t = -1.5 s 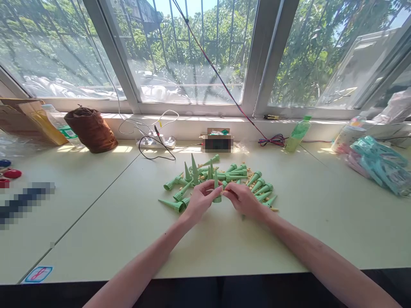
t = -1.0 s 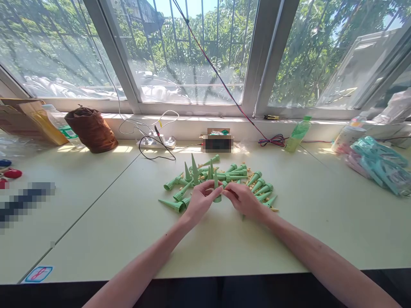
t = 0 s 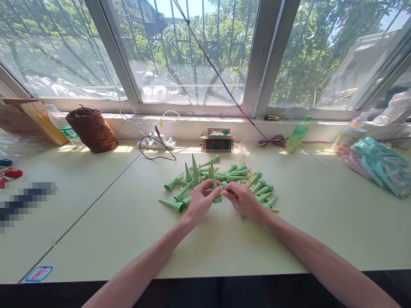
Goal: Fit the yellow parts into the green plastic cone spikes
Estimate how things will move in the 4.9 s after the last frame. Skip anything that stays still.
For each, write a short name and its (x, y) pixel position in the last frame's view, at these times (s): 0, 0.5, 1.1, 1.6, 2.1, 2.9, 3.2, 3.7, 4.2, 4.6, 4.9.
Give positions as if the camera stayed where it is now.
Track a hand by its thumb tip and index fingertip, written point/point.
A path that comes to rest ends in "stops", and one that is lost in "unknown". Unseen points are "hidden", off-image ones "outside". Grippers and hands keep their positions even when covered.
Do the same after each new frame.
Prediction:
right hand: (225, 192)/(227, 197) (225, 192)/(228, 198) (225, 193)/(229, 198) (225, 193)/(229, 199) (224, 191)/(226, 197) (226, 192)/(235, 199) (226, 192)/(235, 200) (225, 192)/(234, 200) (228, 186)/(231, 195) (228, 186)/(233, 196) (230, 184)/(231, 192)

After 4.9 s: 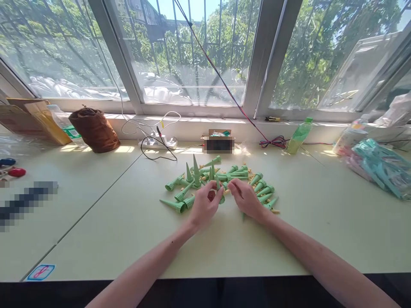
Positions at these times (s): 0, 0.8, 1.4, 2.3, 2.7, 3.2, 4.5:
green plastic cone spike: (219, 188) (212, 185) (207, 183) stops
left hand: (225, 190)/(223, 192) (226, 200)/(228, 201) (208, 183)/(210, 181) (203, 184)/(206, 179) (206, 186)/(209, 183) (205, 187)/(207, 179) (224, 200)/(225, 196)
right hand: (230, 185)/(232, 193) (227, 191)/(231, 196) (232, 189)/(228, 189) (231, 188)/(228, 193) (231, 188)/(227, 192) (231, 186)/(229, 190) (229, 187)/(225, 186)

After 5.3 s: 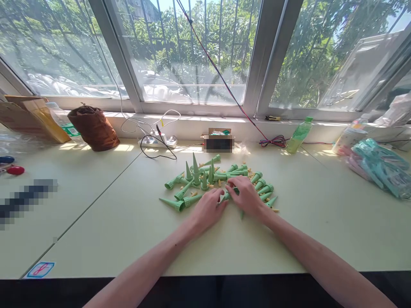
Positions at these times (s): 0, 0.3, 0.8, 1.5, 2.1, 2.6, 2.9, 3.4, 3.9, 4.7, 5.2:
green plastic cone spike: (225, 197) (225, 198) (224, 203) (224, 203) (224, 203) (224, 203) (224, 203) (224, 203) (224, 203) (225, 190) (215, 191)
left hand: (225, 200)/(225, 199) (220, 193)/(219, 196) (179, 184)/(182, 188) (180, 178)/(183, 180) (196, 190)/(197, 196) (196, 191)/(196, 194) (193, 190)/(196, 193) (198, 191)/(202, 196) (219, 195)/(223, 197) (229, 195)/(225, 185) (220, 180)/(218, 174)

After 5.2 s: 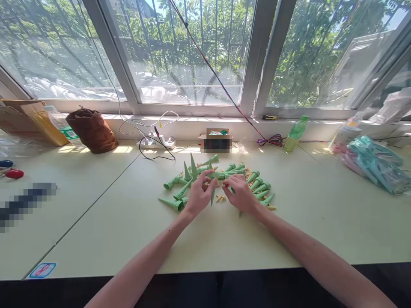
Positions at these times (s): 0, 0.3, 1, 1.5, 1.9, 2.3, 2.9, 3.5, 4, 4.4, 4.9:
left hand: (218, 180)/(216, 174) (216, 178)/(215, 174) (217, 180)/(217, 175) (217, 180)/(216, 176) (216, 180)/(215, 177) (218, 182)/(217, 178) (225, 189)/(219, 176) stops
right hand: (224, 186)/(222, 188) (220, 198)/(218, 196) (218, 197)/(220, 197) (223, 188)/(221, 192) (228, 181)/(223, 181) (226, 183)/(221, 183) (228, 182)/(224, 184) (226, 183)/(225, 187) (225, 183)/(225, 187) (225, 183)/(226, 188) (226, 182)/(228, 189)

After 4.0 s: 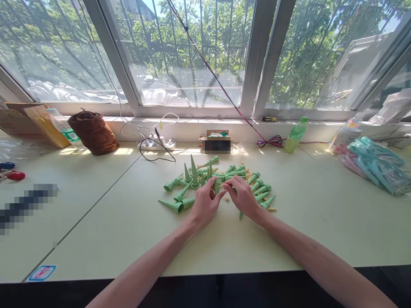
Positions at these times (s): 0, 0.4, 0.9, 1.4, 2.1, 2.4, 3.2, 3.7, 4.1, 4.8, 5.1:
left hand: (225, 190)/(220, 179) (225, 191)/(221, 178) (224, 190)/(220, 179) (222, 187)/(219, 182) (221, 185)/(215, 187) (221, 186)/(217, 187) (222, 188)/(220, 185) (221, 187)/(217, 178) (209, 180)/(216, 189) (220, 183)/(218, 192) (221, 184)/(218, 194)
right hand: (226, 184)/(225, 189) (226, 184)/(226, 189) (226, 184)/(228, 190) (227, 184)/(228, 191) (223, 188)/(227, 194) (225, 187)/(229, 195) (227, 186)/(235, 198) (228, 185)/(235, 196) (230, 186)/(231, 194) stops

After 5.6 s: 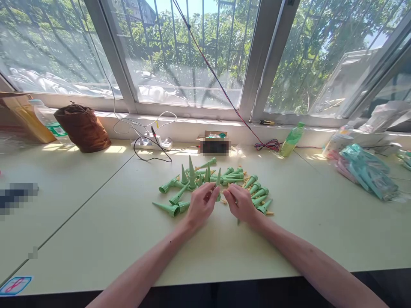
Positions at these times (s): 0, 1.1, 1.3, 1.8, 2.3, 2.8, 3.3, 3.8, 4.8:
green plastic cone spike: (218, 184) (218, 190) (219, 190) (221, 193) (222, 198) (222, 199) (222, 199) (218, 190) (219, 185)
left hand: (220, 189)/(220, 192) (217, 183)/(216, 198) (218, 184)/(217, 195) (220, 187)/(217, 193) (221, 190)/(216, 190) (223, 193)/(219, 188) (222, 191)/(218, 188) (214, 183)/(218, 203) (226, 195)/(222, 195)
right hand: (225, 191)/(232, 202) (228, 188)/(228, 195) (228, 187)/(228, 194) (228, 186)/(229, 194) (228, 186)/(235, 197) (229, 187)/(236, 199) (230, 187)/(237, 199) (230, 189)/(230, 197) (227, 189)/(233, 199)

